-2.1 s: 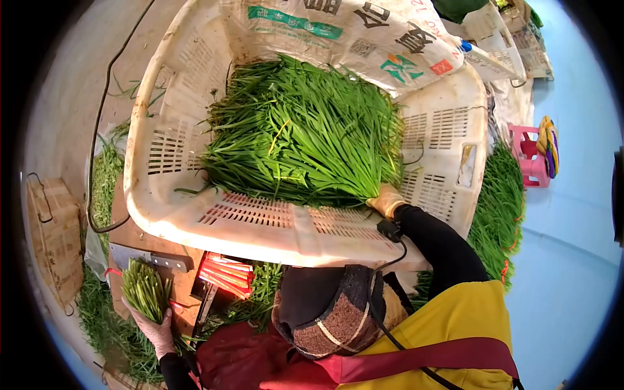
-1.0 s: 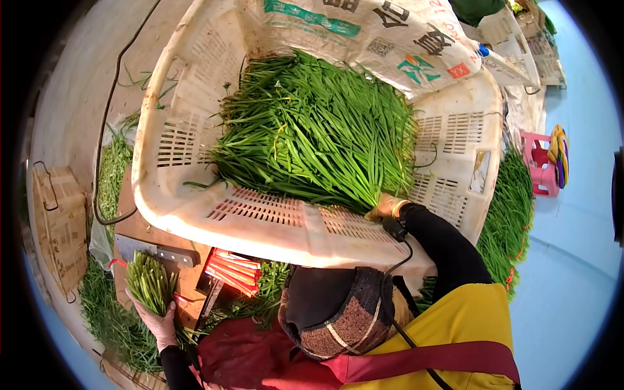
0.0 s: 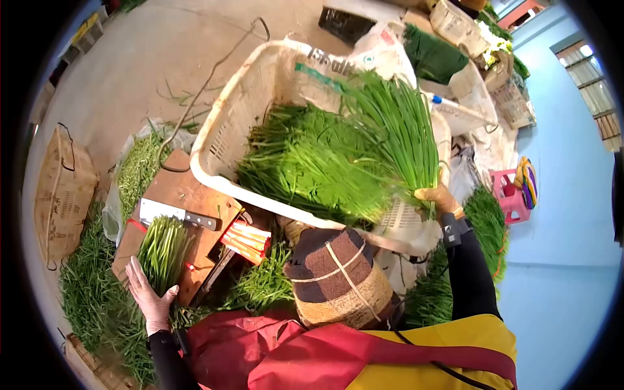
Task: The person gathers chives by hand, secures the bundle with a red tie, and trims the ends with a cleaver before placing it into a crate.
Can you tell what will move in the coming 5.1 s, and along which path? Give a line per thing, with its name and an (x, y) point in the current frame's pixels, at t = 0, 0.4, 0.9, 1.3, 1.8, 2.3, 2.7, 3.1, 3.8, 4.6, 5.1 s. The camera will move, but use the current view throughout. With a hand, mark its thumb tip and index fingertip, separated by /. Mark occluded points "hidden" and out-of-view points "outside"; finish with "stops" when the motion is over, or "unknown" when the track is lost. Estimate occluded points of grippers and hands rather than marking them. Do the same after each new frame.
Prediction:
bunch of green chives: (402, 136) (404, 142) (318, 243) (309, 310) (313, 321) (452, 255) (470, 279) outside outside outside hidden
left hand: (180, 286)/(133, 256) (162, 291)/(134, 270) (131, 331)/(139, 310) (107, 346)/(113, 318) unknown
right hand: (416, 190)/(410, 180) (423, 225)/(417, 193) (406, 320)/(395, 280) (397, 343)/(391, 292) (397, 315)/(384, 279) (465, 309)/(448, 272) (451, 337)/(443, 309) (357, 384)/(327, 388) (340, 383)/(308, 369) outside/(281, 378) outside

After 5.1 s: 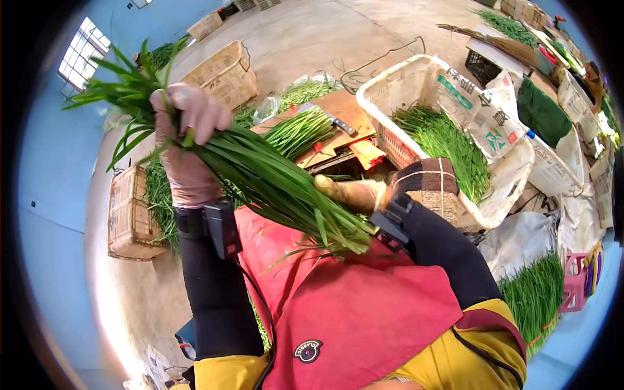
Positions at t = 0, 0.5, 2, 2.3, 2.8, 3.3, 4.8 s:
bunch of green chives: (244, 166) (236, 173) (252, 196) (245, 219) (236, 235) (244, 241) (254, 240)
left hand: (153, 94)/(181, 104) (136, 156)/(154, 156) (206, 185)/(234, 196) (171, 214)/(189, 218) (178, 244)/(191, 244) (197, 252)/(212, 254) (201, 258)/(213, 250)
right hand: (315, 174)/(291, 188) (361, 188)/(304, 195) (310, 168)/(313, 163) (341, 176)/(342, 178) (286, 217)/(300, 195) (314, 199)/(319, 200) (302, 210)/(293, 217)

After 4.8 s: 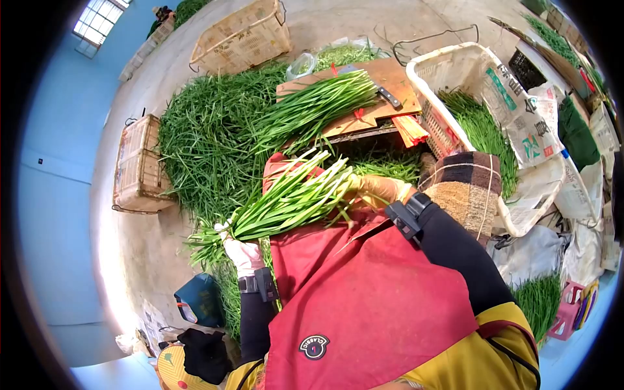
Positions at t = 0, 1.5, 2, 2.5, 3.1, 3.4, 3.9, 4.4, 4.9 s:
bunch of green chives: (278, 207) (273, 211) (275, 209) (272, 211) (275, 214) (275, 217) (276, 217) (258, 179) (316, 222)
left hand: (215, 222)/(230, 214) (215, 226)/(228, 221) (218, 232)/(234, 220) (210, 233)/(221, 230) (213, 230)/(231, 229) (211, 231)/(230, 233) (217, 228)/(231, 234) (188, 192)/(209, 173) (291, 292)/(307, 276)
right hand: (347, 184)/(332, 189) (342, 201)/(353, 199) (358, 201)/(358, 190) (339, 164)/(337, 153) (312, 181)/(318, 177) (362, 166)/(368, 165) (343, 164)/(349, 164) (360, 206)/(353, 205) (358, 166)/(338, 168)

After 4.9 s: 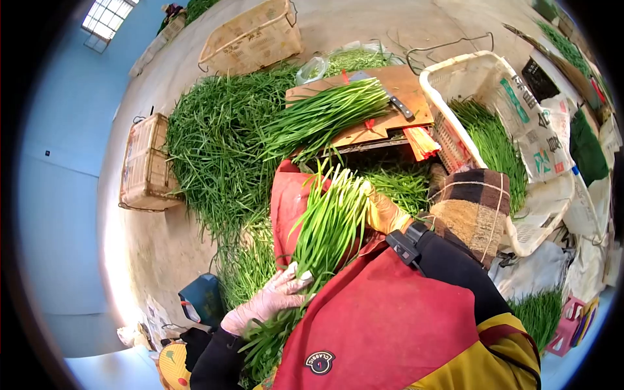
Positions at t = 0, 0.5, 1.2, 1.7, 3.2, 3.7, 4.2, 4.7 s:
bunch of green chives: (322, 239) (316, 226) (350, 209) (358, 210) (349, 213) (354, 213) (351, 208) (349, 212)
left hand: (294, 306)/(311, 292) (245, 217)/(252, 205) (346, 221)/(358, 199) (354, 229)/(361, 201) (351, 226)/(353, 196) (354, 229)/(354, 198) (346, 211)/(350, 190) (347, 182)/(348, 181)
right hand: (367, 183)/(346, 183) (352, 157)/(313, 171) (382, 167)/(371, 147) (391, 161)/(385, 152) (382, 183)/(379, 186) (381, 187)/(375, 185) (369, 190)/(354, 176) (358, 179)/(350, 170)

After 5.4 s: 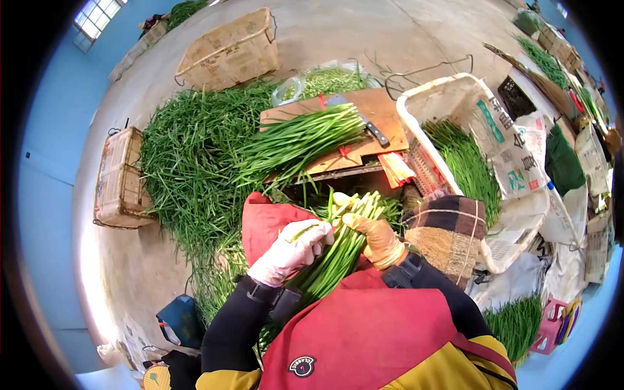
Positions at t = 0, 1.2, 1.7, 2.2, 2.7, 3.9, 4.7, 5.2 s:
bunch of green chives: (333, 253) (327, 268) (352, 252) (353, 255) (357, 262) (436, 276) (418, 252) (407, 248)
left hand: (324, 222)/(330, 237) (337, 227)/(334, 196) (331, 219)/(332, 219) (414, 218)/(410, 181) (417, 246)/(434, 185) (384, 274)/(376, 180) (409, 235)/(420, 238) (412, 225)/(416, 199)
right hand: (347, 215)/(339, 199) (350, 230)/(337, 222) (359, 222)/(347, 213) (354, 238)/(342, 225) (358, 236)/(347, 223) (458, 231)/(445, 203) (463, 242)/(440, 155) (462, 200)/(452, 151)

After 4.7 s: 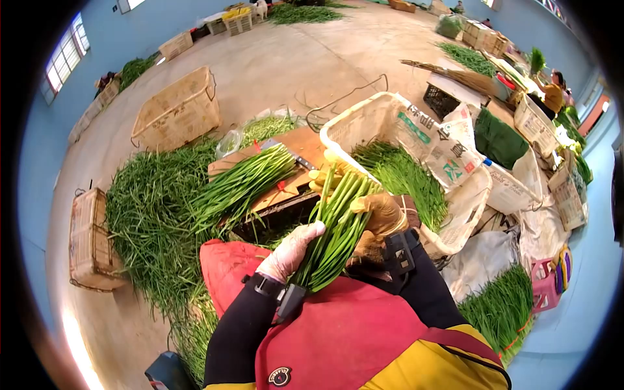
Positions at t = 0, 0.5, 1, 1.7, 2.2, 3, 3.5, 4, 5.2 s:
bunch of green chives: (333, 232) (323, 230) (334, 219) (359, 182) (355, 202) (383, 209) (354, 192) (293, 184) (285, 245)
left hand: (323, 221)/(340, 226) (322, 211)/(326, 195) (332, 194)/(335, 190) (255, 184)/(253, 182) (280, 215)/(282, 201) (268, 236)/(273, 218) (352, 224)/(333, 157) (309, 186)/(303, 165) (288, 282)/(296, 275)
right hand: (358, 206)/(330, 154) (353, 179)/(339, 148) (346, 175)/(341, 155) (417, 133)/(419, 118) (441, 147)/(443, 121) (495, 160)/(497, 157) (360, 161)/(357, 138) (402, 125)/(391, 110) (317, 180)/(308, 181)

